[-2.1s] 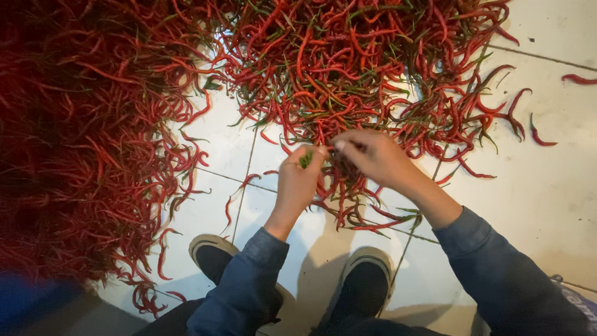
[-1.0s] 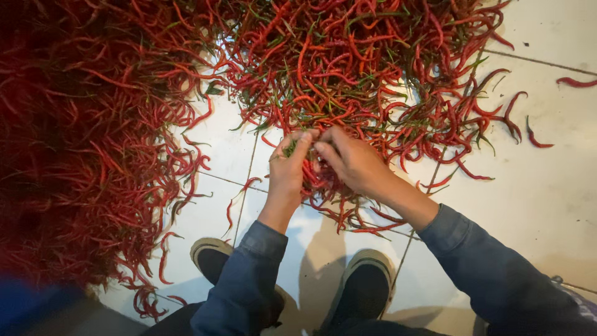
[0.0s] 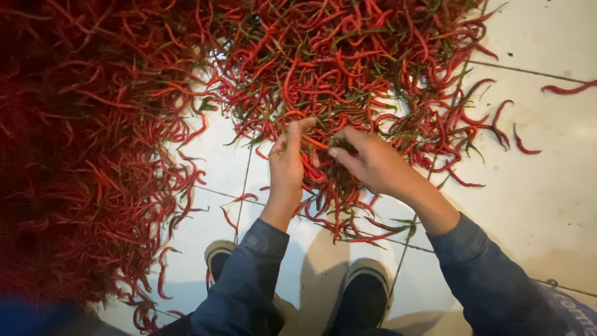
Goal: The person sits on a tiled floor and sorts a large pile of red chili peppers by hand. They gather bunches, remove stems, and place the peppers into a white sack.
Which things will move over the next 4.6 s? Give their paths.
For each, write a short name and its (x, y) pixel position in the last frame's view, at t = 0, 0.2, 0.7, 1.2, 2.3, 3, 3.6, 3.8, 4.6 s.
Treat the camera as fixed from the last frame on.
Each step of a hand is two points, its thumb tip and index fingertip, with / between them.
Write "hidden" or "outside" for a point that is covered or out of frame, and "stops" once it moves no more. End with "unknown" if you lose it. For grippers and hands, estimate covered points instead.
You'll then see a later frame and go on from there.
bunch of red chilies with green stems: (306, 161) (314, 163) (314, 180) (310, 179) (311, 166) (367, 170) outside hidden hidden
left hand: (291, 126)/(312, 123) (306, 129)/(325, 134) (324, 154)/(326, 156) (312, 153)/(325, 153) (325, 144)/(321, 148) (377, 136)/(361, 114) (277, 128)/(269, 128) (231, 120)/(225, 116) (331, 138)/(330, 117)
right hand: (331, 154)/(336, 147) (333, 155)/(334, 148) (362, 137)/(357, 132) (334, 175)/(341, 166) (354, 114)/(353, 112) (373, 158)/(362, 150) outside outside (354, 129)/(367, 114)

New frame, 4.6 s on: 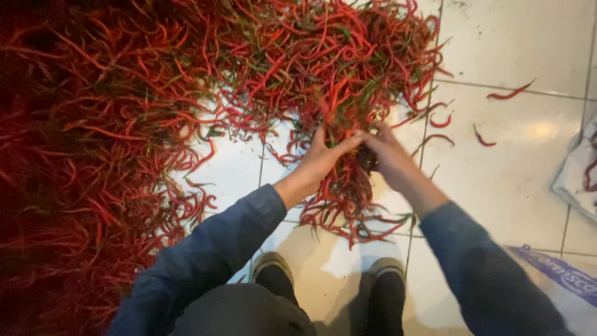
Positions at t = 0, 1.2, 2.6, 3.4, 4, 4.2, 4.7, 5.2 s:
long red chili pepper: hidden hidden hidden (349, 149) (287, 167) (310, 162) (360, 147) (356, 148)
left hand: (355, 140)/(342, 125) (302, 187)/(302, 184) (304, 191)/(306, 187) (305, 190)/(306, 183) (276, 163)/(287, 156) (267, 154)/(271, 144) (230, 208)/(246, 152) (232, 203)/(242, 137)
right hand: (364, 133)/(368, 121) (357, 155)/(354, 141) (546, 158)/(544, 145) (355, 161)/(355, 150) (311, 180)/(313, 174) (332, 170)/(333, 166) (381, 153)/(381, 150) (375, 154)/(372, 148)

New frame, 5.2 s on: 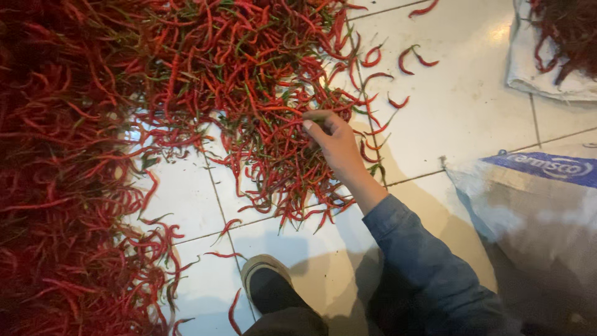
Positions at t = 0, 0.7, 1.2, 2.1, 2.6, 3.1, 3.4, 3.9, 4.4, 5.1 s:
long red chili pepper: (287, 123) (237, 170) hidden hidden hidden hidden hidden hidden hidden hidden
small bunch of red chilies: hidden hidden (219, 175) (207, 184) (222, 195) (184, 184) (205, 178) (212, 184) (220, 196) (234, 206)
left hand: (7, 260)/outside (201, 157)/(228, 155) (209, 159)/(219, 158) (178, 160)/(194, 168) (209, 164)/(215, 166) (152, 166)/(169, 168) (211, 162)/(218, 173) (217, 163)/(226, 161) (206, 171)/(220, 180) (220, 170)/(237, 172)
right hand: (308, 122)/(305, 117) (251, 181)/(253, 183) (250, 143)/(259, 137) (238, 134)/(240, 124) (220, 161)/(222, 153) (240, 172)/(246, 168) (222, 153)/(211, 145) (229, 159)/(231, 153) (264, 133)/(264, 125) (242, 195)/(231, 189)

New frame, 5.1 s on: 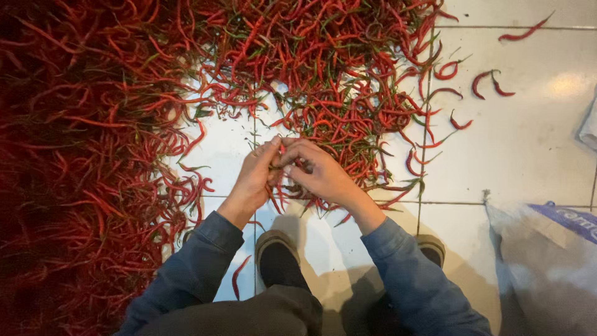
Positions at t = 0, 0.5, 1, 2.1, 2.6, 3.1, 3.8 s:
small bunch of red chilies: (276, 177) (257, 166) (275, 158) (276, 170) (275, 172) (244, 166) (280, 172)
left hand: (274, 139)/(288, 146) (238, 125)/(247, 146) (292, 146)/(278, 146) (289, 164)/(287, 152) (284, 145)/(294, 141) (225, 118)/(234, 137) (287, 141)/(291, 144)
right hand: (290, 169)/(282, 160) (356, 128)/(361, 118) (311, 146)/(310, 136) (298, 165)/(294, 156) (294, 145)/(287, 134) (328, 116)/(335, 108) (304, 124)/(297, 116)

